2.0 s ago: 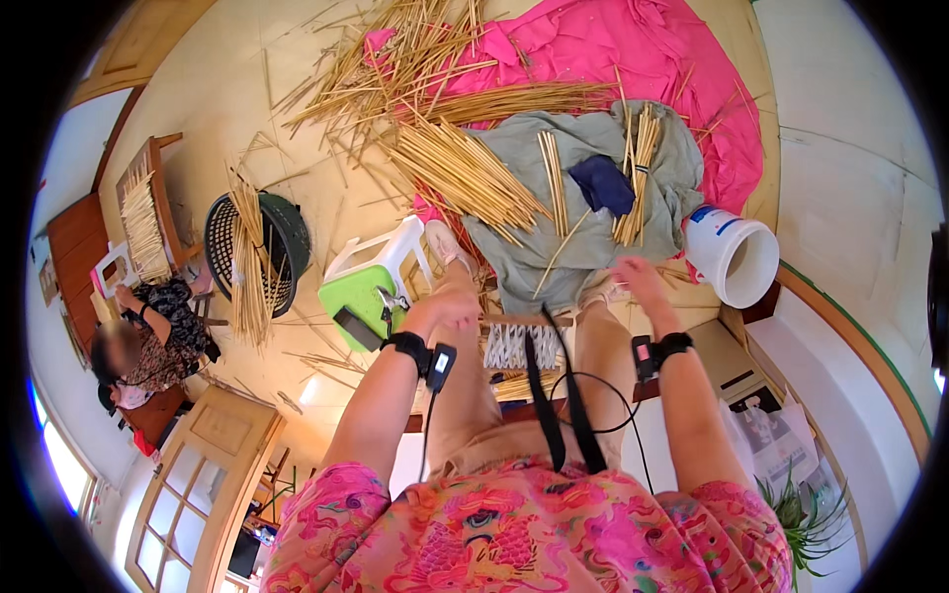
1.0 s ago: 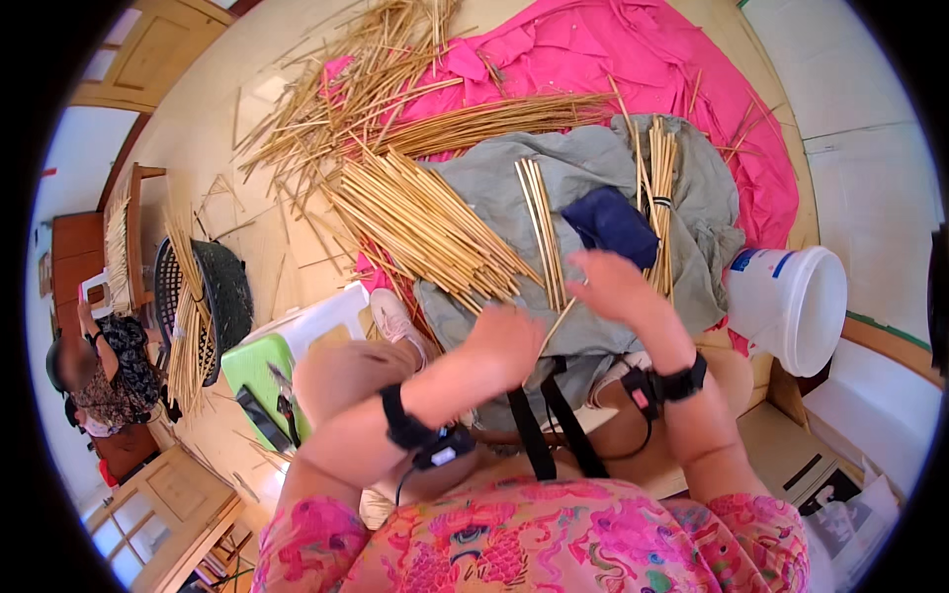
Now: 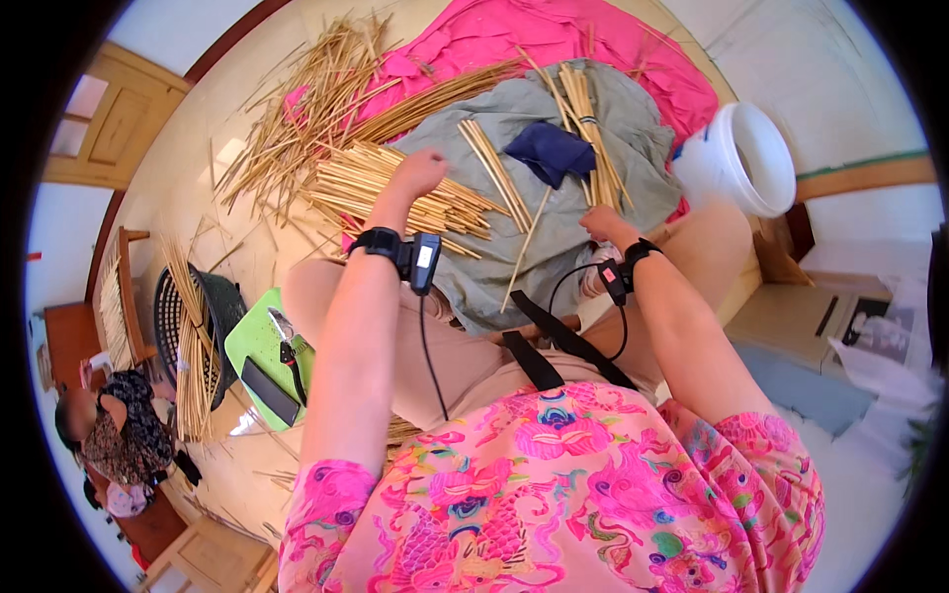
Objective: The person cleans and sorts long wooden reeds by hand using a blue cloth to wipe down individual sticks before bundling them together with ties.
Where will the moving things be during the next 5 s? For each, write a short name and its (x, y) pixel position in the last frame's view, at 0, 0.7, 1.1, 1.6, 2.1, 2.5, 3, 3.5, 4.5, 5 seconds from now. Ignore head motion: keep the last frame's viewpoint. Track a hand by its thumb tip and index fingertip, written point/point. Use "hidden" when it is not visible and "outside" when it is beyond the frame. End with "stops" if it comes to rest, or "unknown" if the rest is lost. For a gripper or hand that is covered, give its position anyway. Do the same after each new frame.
large bunch of cut reeds: (397, 193) (382, 204) (375, 204) (368, 204) (363, 202) (357, 200) (362, 204) (369, 208) (415, 187) (417, 191)
left hand: (445, 163)/(441, 163) (361, 231)/(352, 258) (370, 216)/(354, 241) (379, 211)/(360, 230) (363, 206)/(370, 207) (360, 209)/(371, 209) (387, 207)/(368, 221) (390, 211)/(369, 226) (438, 209)/(400, 202) (434, 207)/(398, 208)
right hand: (584, 227)/(591, 231) (436, 197)/(446, 185) (419, 199)/(434, 193) (405, 204)/(421, 198) (393, 208)/(409, 197) (384, 220)/(397, 206) (393, 237)/(394, 208) (395, 194)/(395, 187) (436, 189)/(444, 201) (448, 193)/(453, 204)

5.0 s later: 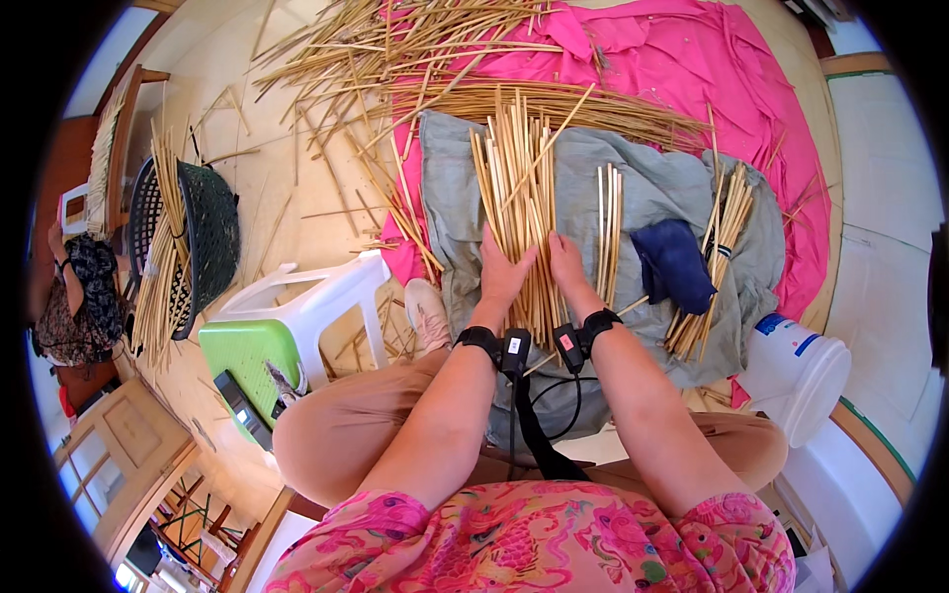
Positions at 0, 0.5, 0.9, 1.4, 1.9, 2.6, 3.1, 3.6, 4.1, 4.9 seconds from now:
thin white tie strip: hidden hidden hidden hidden hidden hidden (588, 254) (602, 298) (594, 287) hidden
left hand: (532, 252)/(489, 221) (514, 208)/(488, 190) (542, 200)/(531, 198) (510, 295)/(496, 299) (530, 209)/(521, 195) (514, 199)/(507, 195) (478, 241)/(452, 232) (505, 250)/(481, 229) (491, 252)/(463, 237) (476, 237)/(459, 229)
right hand: (553, 231)/(549, 239) (557, 238)/(556, 244) (554, 237)/(548, 249) (550, 230)/(542, 242) (551, 234)/(548, 247) (555, 236)/(546, 247) (578, 257)/(582, 252) (598, 271)/(604, 269) (584, 276)/(596, 278) (554, 250)/(561, 257)

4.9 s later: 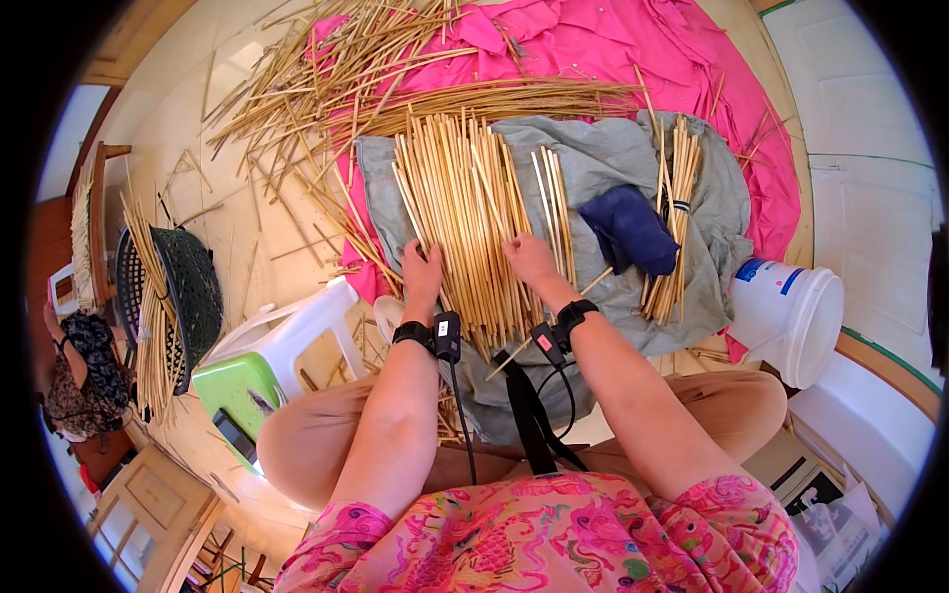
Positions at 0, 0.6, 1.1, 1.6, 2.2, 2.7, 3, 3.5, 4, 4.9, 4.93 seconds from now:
thin white tie strip: hidden hidden hidden hidden hidden (536, 249) (534, 259) (571, 235) (529, 217) (518, 220) (516, 221)
left hand: (431, 247)/(415, 243) (447, 262)/(433, 246) (447, 240)/(424, 237) (461, 217)/(428, 230) (474, 244)/(436, 236) (533, 251)/(521, 227) (516, 255)/(514, 247) (433, 229)/(412, 222) (453, 216)/(433, 227) (460, 222)/(474, 225) (463, 222)/(477, 225)
right hand: (506, 244)/(516, 249) (503, 235)/(523, 230) (503, 241)/(522, 231) (506, 236)/(519, 234) (503, 237)/(519, 231) (565, 201)/(525, 209) (553, 213)/(533, 219) (571, 213)/(563, 215) (516, 226)/(508, 230) (496, 225)/(487, 231) (496, 225)/(488, 231)

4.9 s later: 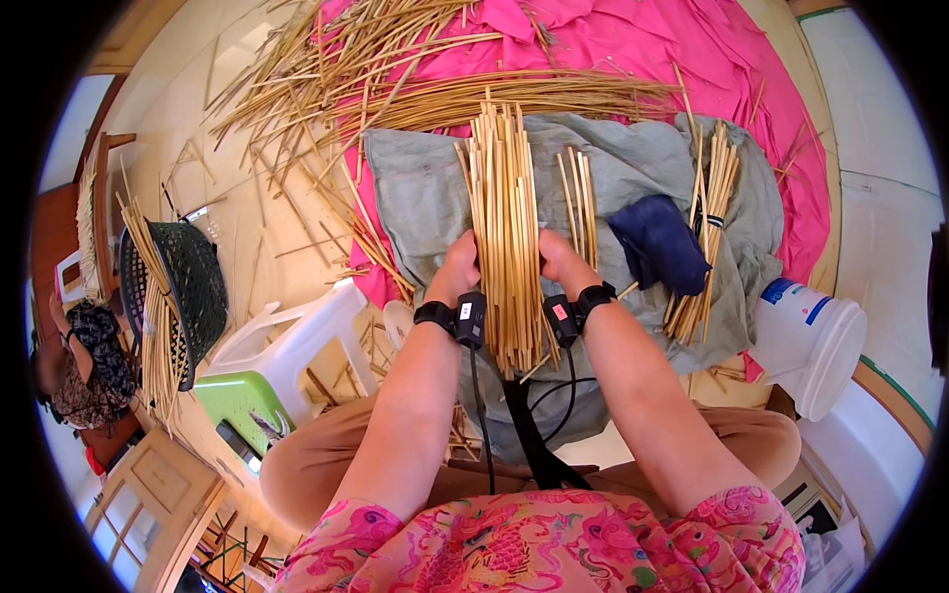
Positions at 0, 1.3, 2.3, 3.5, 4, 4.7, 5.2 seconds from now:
thin white tie strip: (541, 224) hidden (437, 261) (428, 267) stops
left hand: (483, 223)/(498, 227) (481, 229)/(495, 228) (451, 263)/(446, 259) (436, 271)/(425, 259) (497, 250)/(479, 249) (500, 280)/(487, 297) (486, 270)/(477, 271)
right hand: (519, 228)/(509, 234) (509, 235)/(496, 243) (540, 246)/(542, 245) (553, 242)/(556, 236) (546, 246)/(554, 244) (532, 255)/(541, 254) (542, 261)/(551, 262)

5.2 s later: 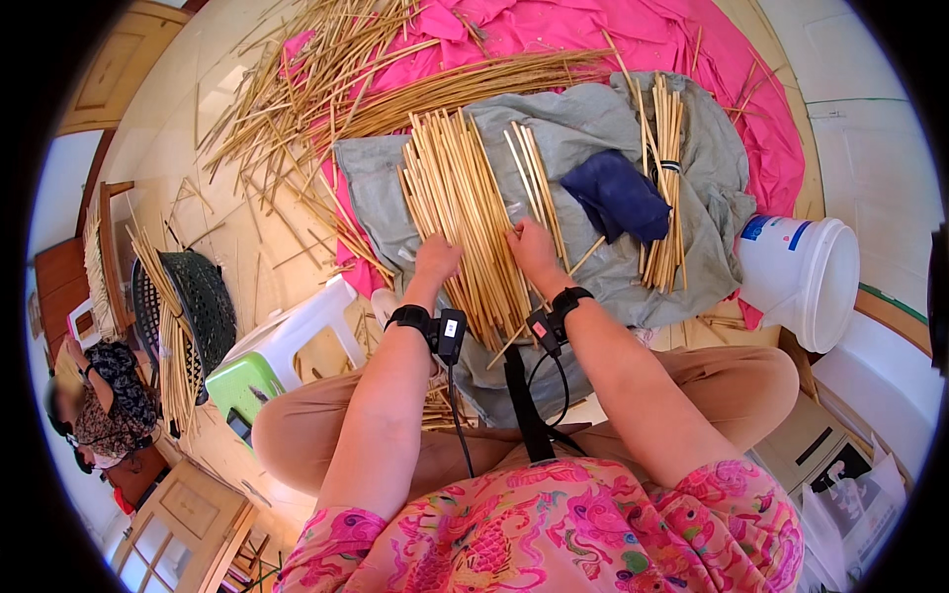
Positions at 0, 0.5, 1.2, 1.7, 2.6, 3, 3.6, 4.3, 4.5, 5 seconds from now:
dark blue cloth: (615, 196) (615, 196) (615, 196) (615, 196) (615, 196) (615, 196) (615, 196) (618, 214) (692, 208) (812, 203)
left hand: (458, 249)/(451, 252) (481, 229)/(508, 208) (490, 224)/(511, 207) (490, 225)/(501, 213) (487, 231)/(497, 219) (490, 232)/(498, 221) (435, 278)/(447, 268) (497, 240)/(501, 234) (524, 245)/(522, 239) (542, 224)/(526, 224)
right hand: (510, 234)/(518, 233) (517, 267)/(526, 266) (526, 324)/(535, 320) (518, 294)/(527, 289) (534, 273)/(539, 270) (563, 262)/(569, 259) (504, 220)/(514, 217) (619, 211)/(634, 205) (698, 202)/(696, 199) (823, 198)/(826, 185)

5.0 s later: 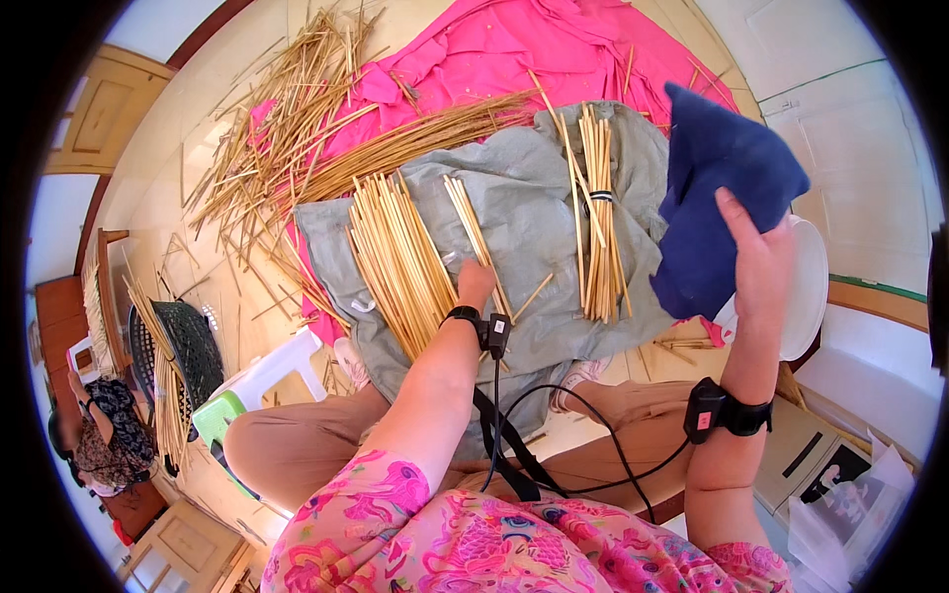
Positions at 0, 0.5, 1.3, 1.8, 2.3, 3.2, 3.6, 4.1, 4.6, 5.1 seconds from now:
dark blue cloth: (719, 200) (658, 182) (509, 337) (511, 291) (548, 310) (603, 338) (482, 246) (564, 179) (585, 171) (552, 199)
single pale reed: (470, 230) (498, 174) (505, 312) hidden hidden hidden (481, 255) (521, 277) (467, 169) (532, 265)
left hand: (488, 266)/(475, 268) (523, 225)/(521, 238) (500, 375)/(494, 351) (470, 376)/(469, 347) (541, 436)/(562, 407) (206, 482)/(199, 464) (473, 370)/(465, 356) (480, 364)/(476, 363) (450, 314)/(464, 326) (506, 348)/(499, 333)
right hand: (727, 191)/(736, 176) (663, 173)/(685, 145) (479, 349)/(477, 316) (482, 274)/(490, 229) unknown

